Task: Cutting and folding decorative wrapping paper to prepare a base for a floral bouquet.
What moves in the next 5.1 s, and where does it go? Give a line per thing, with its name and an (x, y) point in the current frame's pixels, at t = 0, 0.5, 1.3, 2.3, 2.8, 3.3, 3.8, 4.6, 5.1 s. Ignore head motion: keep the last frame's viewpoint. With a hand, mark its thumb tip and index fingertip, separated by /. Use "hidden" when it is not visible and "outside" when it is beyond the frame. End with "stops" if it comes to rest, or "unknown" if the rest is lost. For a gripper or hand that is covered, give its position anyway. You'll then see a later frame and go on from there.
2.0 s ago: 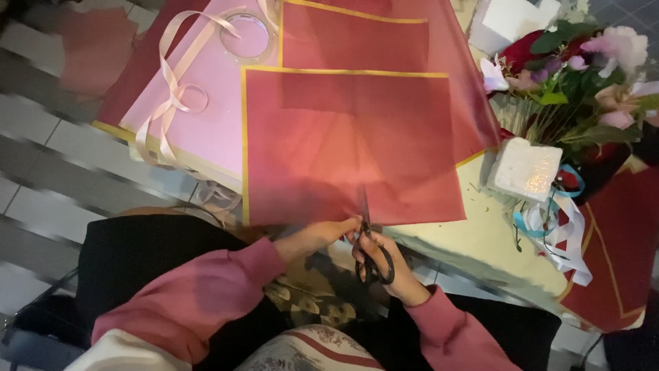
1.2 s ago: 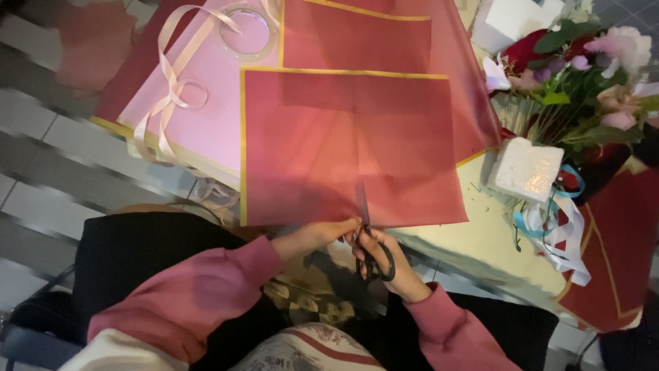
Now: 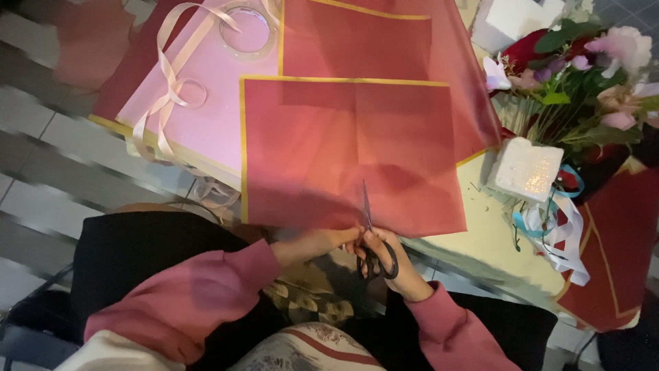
black-handled scissors: (372, 239) (371, 239) (374, 237) (370, 236) (370, 232) (372, 227) (380, 218) (385, 214) (385, 210)
red gold-edged wrapping sheet: (352, 155) (346, 155) (368, 156) (359, 159) (362, 160) (363, 161) (371, 168) (371, 176) (367, 175)
left hand: (364, 233)/(353, 251) (372, 236)/(360, 251) (368, 227)/(358, 222) (353, 223)/(352, 249) (361, 225)/(356, 250) (356, 226)/(349, 251) (366, 233)/(356, 261) (369, 244)/(354, 268) (365, 239)/(354, 269)
right hand: (366, 228)/(353, 242) (364, 229)/(359, 248) (367, 228)/(363, 249) (364, 230)/(366, 219) (367, 226)/(356, 221) (367, 216)/(355, 237) (379, 210)/(361, 221) (385, 202)/(364, 219) (385, 206)/(368, 217)

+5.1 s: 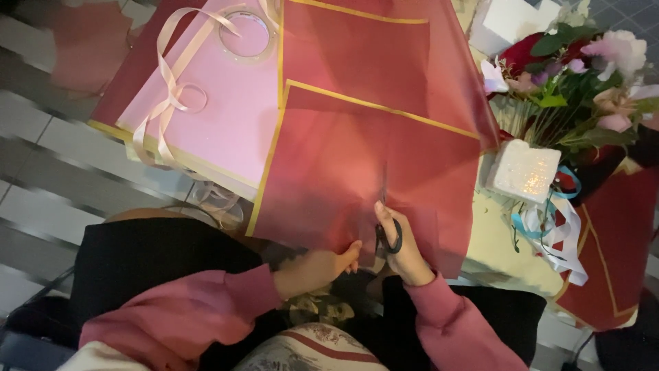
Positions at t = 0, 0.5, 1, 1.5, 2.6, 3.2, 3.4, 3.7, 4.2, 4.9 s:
black-handled scissors: (384, 212) (388, 207) (393, 197) (399, 191) (401, 185) (400, 183) (402, 180) (414, 203) (416, 220) (407, 223)
red gold-edged wrapping sheet: (367, 177) (370, 180) (368, 190) (371, 202) (330, 221) (328, 231) (331, 215) (304, 176) (292, 152) (319, 181)
small red gold-edged paper piece: hidden hidden hidden hidden (456, 175) (456, 175) (456, 175) (456, 175) (462, 189) (441, 192)
left hand: (364, 241)/(354, 271) (367, 246)/(356, 276) (363, 261)/(352, 287) (331, 275)/(350, 266) (331, 270)/(345, 266) (325, 261)/(339, 277) (340, 260)/(350, 288) (364, 310)/(369, 286) (381, 166)/(381, 148) (374, 139)/(361, 137)
right hand: (384, 208)/(367, 219) (389, 200)/(373, 215) (390, 188)/(387, 213) (393, 185)/(373, 198) (393, 176)/(393, 198) (387, 172)/(392, 195) (391, 171)/(394, 191) (404, 199)/(404, 217) (406, 205)/(402, 224) (386, 215)/(384, 208)

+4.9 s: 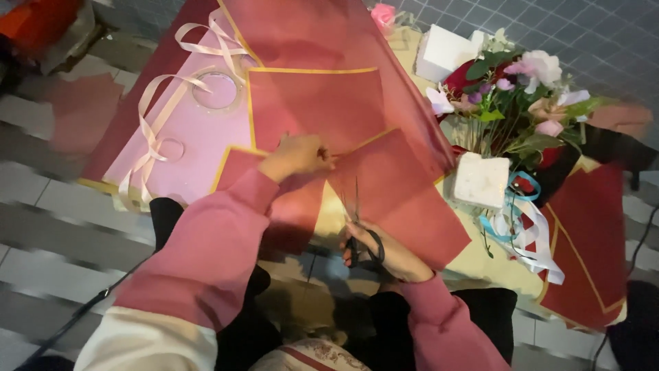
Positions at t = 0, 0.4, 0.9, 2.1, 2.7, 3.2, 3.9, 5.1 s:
black-handled scissors: (359, 227) (352, 229) (360, 230) (361, 238) (358, 236) (358, 236) (360, 237) (448, 216)
red gold-edged wrapping sheet: (288, 206) (293, 210) (296, 216) (305, 228) (303, 231) (302, 234) (304, 231) (292, 211)
small red gold-edged paper piece: (399, 201) (392, 199) (387, 191) (401, 180) (401, 179) (405, 179) (400, 185) (337, 115)
left hand: (331, 162)/(321, 162) (331, 165)/(334, 153) (327, 192)/(352, 174) (331, 215)/(361, 191) (333, 220)/(363, 196) (333, 225)/(365, 201) (325, 224)/(360, 198) (275, 127)/(274, 120)
right hand: (333, 219)/(344, 219) (344, 239)/(336, 247) (358, 252)/(359, 250) (373, 272)/(371, 261) (369, 276)/(375, 263) (378, 273)/(374, 262) (363, 283)/(375, 263) (325, 212)/(344, 199)

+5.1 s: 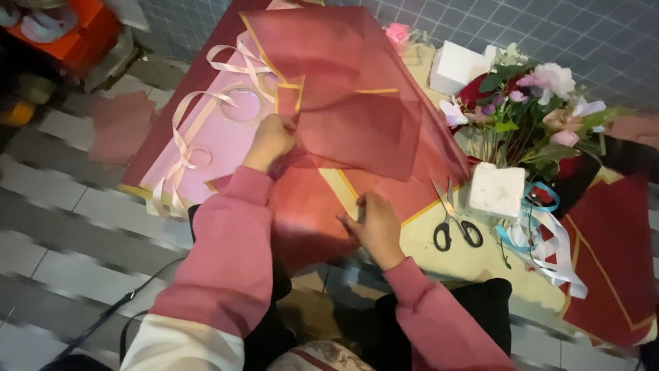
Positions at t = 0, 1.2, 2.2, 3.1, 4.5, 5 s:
red gold-edged wrapping sheet: (309, 216) (413, 140) (349, 135) (353, 115) (318, 95) (216, 113)
small red gold-edged paper piece: (355, 126) (332, 137) hidden hidden hidden hidden
large red gold-edged wrapping sheet: (360, 70) (360, 70) (360, 70) (360, 70) (360, 70) (367, 121)
left hand: (296, 136)/(294, 130) (288, 138)/(288, 159) (288, 146)/(283, 154) (313, 131)/(302, 128) (260, 112)/(260, 108) (186, 137)/(151, 121)
right hand: (341, 218)/(360, 206) (392, 154)/(393, 153) (402, 160)/(418, 152) (406, 148)/(418, 134) (413, 163)/(417, 147) (384, 227)/(380, 194)

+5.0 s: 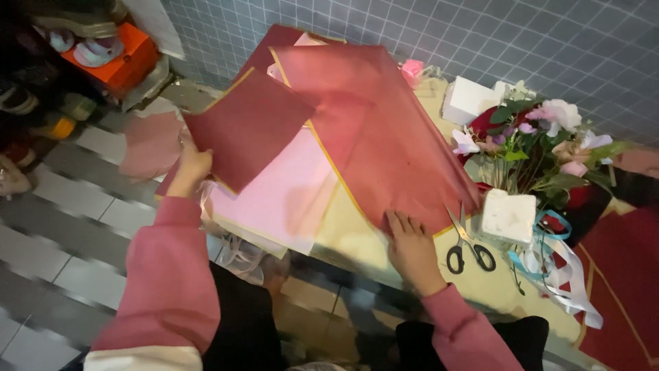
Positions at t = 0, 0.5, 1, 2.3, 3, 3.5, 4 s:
red gold-edged wrapping sheet: (247, 129) (281, 134) (284, 134) (288, 115) stops
large red gold-edged wrapping sheet: (381, 139) (428, 135) (413, 160) (351, 182) (388, 157) (394, 130) (386, 164)
left hand: (214, 150)/(185, 134) (246, 157)/(241, 149) (287, 118)/(292, 135) (279, 157)/(283, 146) (307, 134)/(306, 125) (270, 126)/(273, 137) (280, 104)/(290, 160)
right hand: (392, 244)/(390, 211) (512, 195)/(513, 203) (382, 229)/(385, 219) (404, 241)/(404, 237) (461, 199)/(464, 192) (474, 201)/(487, 210) (465, 210)/(451, 191)

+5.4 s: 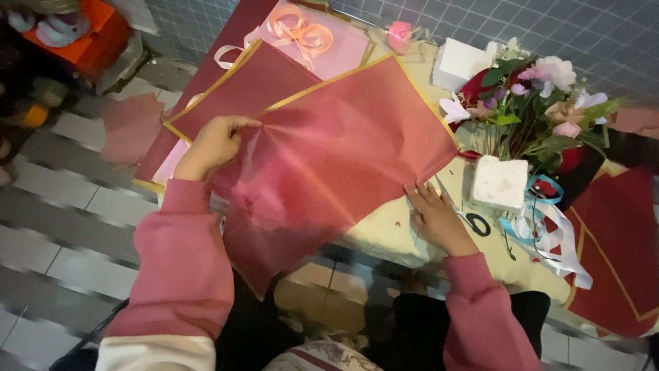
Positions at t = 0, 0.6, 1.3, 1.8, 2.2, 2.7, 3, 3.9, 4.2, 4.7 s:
black-handled scissors: (466, 214) (450, 198) (463, 227) stops
large red gold-edged wrapping sheet: (324, 165) (318, 151) (325, 171) (345, 172) (416, 145) (439, 161) (435, 162) (415, 161) (355, 148) (336, 155)
left hand: (236, 141)/(260, 129) (233, 123)/(244, 112) (249, 135)/(273, 128) (235, 129)/(248, 105) (275, 149)/(272, 130) (311, 195)/(330, 172) (317, 160)/(302, 152) (303, 143)/(303, 145) (231, 113)/(236, 114) (203, 125)/(209, 113)
right hand: (417, 211)/(406, 185) (450, 205)/(443, 187) (411, 174)/(408, 179) (459, 159)/(457, 149) (471, 169)/(491, 162) (521, 192)/(543, 181) (529, 198)/(527, 190) (575, 200)/(575, 191) (497, 199)/(507, 192) (474, 205)/(482, 180)

